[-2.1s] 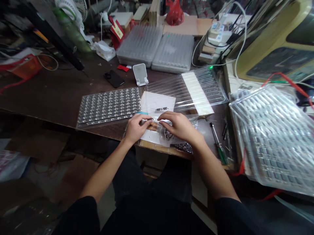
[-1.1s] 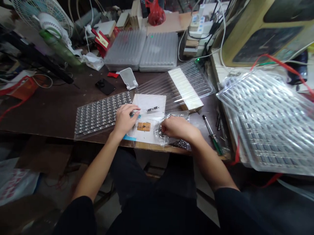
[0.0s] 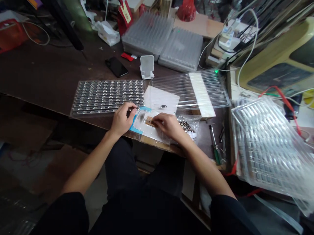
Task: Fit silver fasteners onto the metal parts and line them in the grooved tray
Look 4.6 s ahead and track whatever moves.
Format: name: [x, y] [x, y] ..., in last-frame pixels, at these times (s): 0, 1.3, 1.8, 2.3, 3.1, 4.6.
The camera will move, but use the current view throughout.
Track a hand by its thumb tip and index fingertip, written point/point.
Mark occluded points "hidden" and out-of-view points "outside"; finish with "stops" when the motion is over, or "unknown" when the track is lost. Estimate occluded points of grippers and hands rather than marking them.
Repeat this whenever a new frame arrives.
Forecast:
small dark metal part: [132, 110] [149, 121] [140, 113] [147, 117] [155, 120] hidden
small dark metal part: [163, 106] [163, 106] [163, 106] [163, 106] [163, 106] [159, 102]
left hand: [135, 109]/[137, 108] [152, 121]/[152, 120] [144, 113]/[144, 112] [150, 115]/[151, 114] [157, 121]/[157, 121] [165, 104]/[166, 104]
right hand: [156, 120]/[152, 122] [175, 128]/[169, 129] [157, 121]/[153, 122] [156, 123]/[150, 123] [172, 116]/[166, 114] [176, 131]/[173, 133]

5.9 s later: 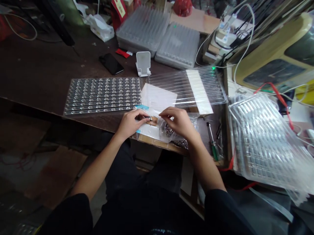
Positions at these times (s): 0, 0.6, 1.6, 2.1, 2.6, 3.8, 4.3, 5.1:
small dark metal part: [146, 118] [147, 119] [139, 114] [139, 114] [140, 114] [153, 118] [152, 118] [134, 106]
left hand: [149, 118]/[148, 117] [150, 120]/[150, 119] [143, 113]/[144, 111] [143, 114]/[144, 111] [144, 114]/[145, 112] [156, 118]/[155, 118] [155, 118]/[155, 118] [141, 106]/[141, 106]
right hand: [163, 117]/[157, 118] [172, 128]/[168, 129] [153, 118]/[147, 119] [159, 116]/[157, 116] [159, 117]/[158, 117] [172, 109]/[166, 109] [170, 111]/[164, 111] [169, 112]/[163, 112]

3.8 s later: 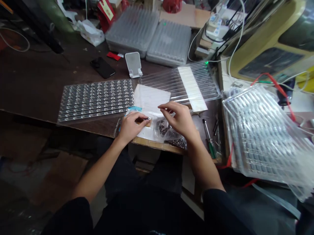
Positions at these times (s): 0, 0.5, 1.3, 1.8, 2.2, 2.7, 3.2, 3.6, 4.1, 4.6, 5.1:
clear grooved plastic tray: [179, 84] [179, 84] [179, 84] [179, 84] [179, 84] [175, 90] [159, 93] [132, 108] [137, 102] [102, 94] [105, 98]
small dark metal part: [146, 119] [145, 119] [126, 108] [126, 109] hidden hidden hidden hidden hidden hidden hidden
left hand: [148, 119]/[147, 119] [148, 119]/[148, 119] [132, 108]/[133, 107] [132, 106]/[131, 107] [123, 111]/[126, 111] [123, 112]/[126, 112] [100, 114]/[102, 99] [42, 128]/[52, 122] [47, 120]/[62, 122] [51, 97]/[50, 89] [66, 101]/[66, 97]
right hand: [163, 109]/[157, 109] [160, 111]/[155, 111] [160, 112]/[154, 112] [161, 111]/[156, 112] [179, 106]/[174, 101] [191, 98]/[187, 96] [174, 108]/[164, 108] [153, 107]/[119, 108] [170, 78]/[173, 62] [136, 97]/[136, 88] [135, 97]/[139, 96]

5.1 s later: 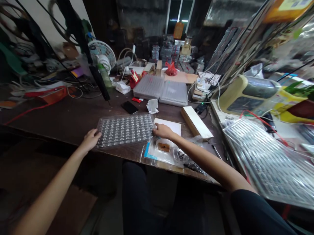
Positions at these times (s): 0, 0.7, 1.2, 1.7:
grooved tray filled with metal parts: [125, 131] [128, 129] [120, 142] [120, 151]
clear grooved plastic tray: [125, 129] [131, 128] [122, 139] [124, 146]
left hand: [99, 132]/[97, 128] [116, 127]/[113, 120] [104, 143]/[101, 135] [95, 169]/[94, 163]
right hand: [153, 129]/[155, 128] [137, 126]/[143, 117] [137, 128]/[139, 120] [138, 126]/[143, 122]

